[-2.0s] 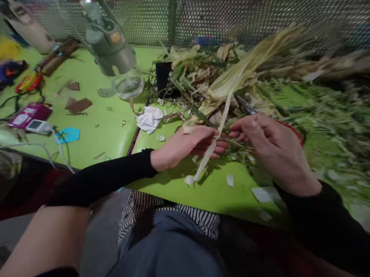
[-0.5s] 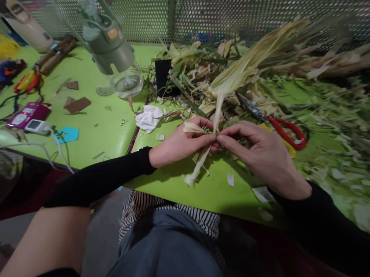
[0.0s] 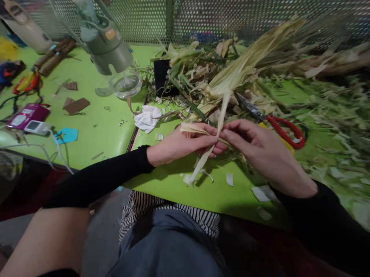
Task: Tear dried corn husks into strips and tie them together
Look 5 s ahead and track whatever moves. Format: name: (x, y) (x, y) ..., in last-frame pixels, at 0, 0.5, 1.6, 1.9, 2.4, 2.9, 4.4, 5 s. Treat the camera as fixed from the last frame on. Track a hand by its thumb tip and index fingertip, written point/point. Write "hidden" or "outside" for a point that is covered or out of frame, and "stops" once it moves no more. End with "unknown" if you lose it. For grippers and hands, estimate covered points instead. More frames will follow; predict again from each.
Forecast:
pale corn husk strips: (218, 138) (213, 140) (214, 134) (209, 126) (210, 137) (212, 136) (205, 142) (197, 145)
left hand: (223, 137)/(221, 136) (225, 139)/(211, 141) (214, 139)/(214, 135) (213, 125)/(208, 124) (215, 150)/(216, 145) (217, 142)/(217, 143) (213, 155)/(208, 157) (209, 160)/(206, 160)
right hand: (218, 129)/(219, 136) (216, 138)/(228, 155) (221, 129)/(220, 133) (218, 131)/(218, 130) (213, 139)/(213, 133) (219, 135)/(214, 137) (209, 145)/(205, 149) (205, 151)/(199, 155)

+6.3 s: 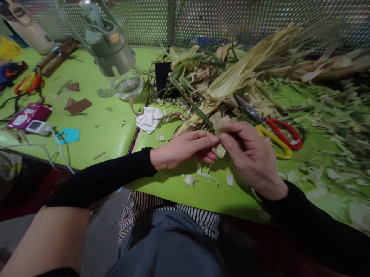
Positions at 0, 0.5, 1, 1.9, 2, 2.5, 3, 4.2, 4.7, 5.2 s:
pale corn husk strips: (220, 138) (213, 143) (211, 150) (214, 147) (215, 145) (216, 145) (220, 141) (229, 130) (224, 134) (221, 135)
left hand: (224, 138)/(217, 146) (226, 152)/(221, 150) (221, 157)/(220, 159) (213, 146)/(217, 143) (211, 149)/(218, 142) (220, 149)/(220, 141) (220, 149)/(219, 139) (211, 141)/(212, 137) (215, 129)/(213, 131) (212, 141)/(218, 138)
right hand: (220, 134)/(215, 133) (216, 138)/(208, 134) (212, 142)/(194, 141) (218, 146)/(217, 148) (218, 145)/(220, 147) (222, 146)/(221, 145) (218, 142)/(223, 126) (225, 133)/(235, 128) (224, 133)/(217, 123) (214, 137)/(217, 122)

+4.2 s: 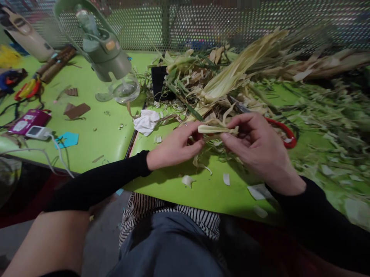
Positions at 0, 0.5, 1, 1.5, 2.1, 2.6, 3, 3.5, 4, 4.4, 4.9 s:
pale corn husk strips: (223, 130) (218, 134) (216, 135) (216, 136) (216, 138) (214, 140) (217, 145) (216, 144) (207, 136) (209, 137) (207, 149)
left hand: (206, 141)/(208, 138) (210, 130)/(208, 132) (207, 141)/(213, 138) (209, 143)/(222, 133) (211, 139)/(219, 135) (210, 140)/(215, 135) (223, 148)/(214, 145) (219, 140)/(212, 144) (220, 137)/(208, 138) (216, 140)/(211, 145) (215, 158)/(200, 163)
right hand: (220, 133)/(229, 128) (217, 133)/(212, 124) (208, 138)/(211, 122) (207, 136)/(216, 128) (213, 137)/(205, 125) (217, 132)/(219, 136) (219, 125)/(222, 132) (227, 118)/(235, 121) (205, 144)/(212, 151) (216, 134)/(220, 139) (207, 145)/(208, 146)

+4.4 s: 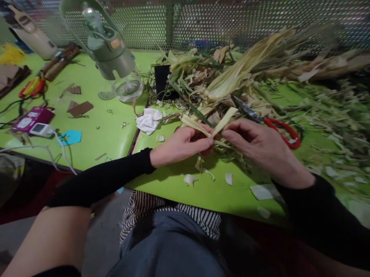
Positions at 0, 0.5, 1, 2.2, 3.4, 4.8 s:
pale corn husk strips: (212, 136) (210, 149) (212, 140) (215, 141) (216, 132) (212, 143)
left hand: (219, 140)/(214, 144) (217, 157)/(203, 163) (220, 139)/(212, 156) (217, 145)/(217, 122) (218, 134)/(210, 138) (225, 154)/(214, 160)
right hand: (219, 133)/(223, 139) (210, 145)/(211, 145) (212, 137)/(215, 138) (208, 145)/(207, 147) (214, 138)/(205, 138) (213, 137)/(214, 140)

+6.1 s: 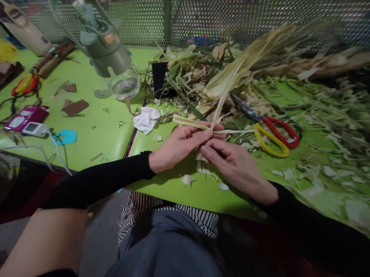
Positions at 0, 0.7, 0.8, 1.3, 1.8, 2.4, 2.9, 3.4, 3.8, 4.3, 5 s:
pale corn husk strips: (212, 131) (206, 129) (209, 131) (217, 139) (222, 145) (222, 152) (220, 153) (215, 134) (213, 136) (215, 142) (214, 136)
left hand: (219, 129)/(224, 131) (208, 131)/(217, 130) (211, 134)/(217, 132) (221, 146)/(214, 142) (234, 147)/(218, 153) (228, 155)/(223, 167) (221, 160)/(218, 168) (218, 137)/(214, 137) (216, 141)/(213, 139) (211, 145)/(210, 149) (221, 140)/(210, 140)
right hand: (198, 146)/(208, 161) (217, 132)/(215, 134) (215, 133)/(216, 138) (217, 133)/(222, 145) (222, 137)/(234, 155) (219, 136)/(218, 143) (214, 135)/(221, 149) (228, 137)/(224, 133) (208, 146)/(212, 155) (205, 154)/(221, 172) (218, 136)/(215, 140)

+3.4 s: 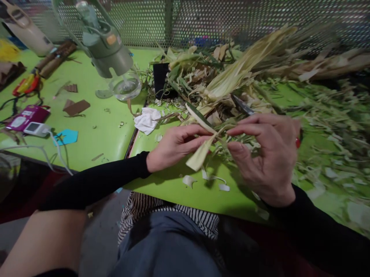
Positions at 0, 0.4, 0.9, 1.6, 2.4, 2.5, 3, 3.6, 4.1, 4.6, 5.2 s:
pale corn husk strips: (216, 135) (214, 137) (216, 144) (215, 137) (220, 144) (216, 136) (215, 138) (214, 140) (215, 134) (211, 136) (220, 134)
left hand: (219, 139)/(215, 138) (217, 142)/(214, 140) (212, 146)/(210, 150) (222, 141)/(211, 141) (215, 148)/(221, 150) (213, 143)/(219, 140) (212, 141)/(217, 138) (213, 141)/(213, 139) (212, 138)/(217, 127) (214, 137)/(212, 134) (214, 137)/(213, 135)
right hand: (230, 139)/(225, 134) (209, 147)/(213, 156) (206, 155)/(222, 173) (219, 137)/(216, 141) (233, 133)/(239, 128) (233, 134)/(236, 139) (213, 143)/(215, 149) (214, 144)/(214, 151) (214, 139)/(211, 142) (211, 138)/(214, 133) (221, 134)/(220, 133)

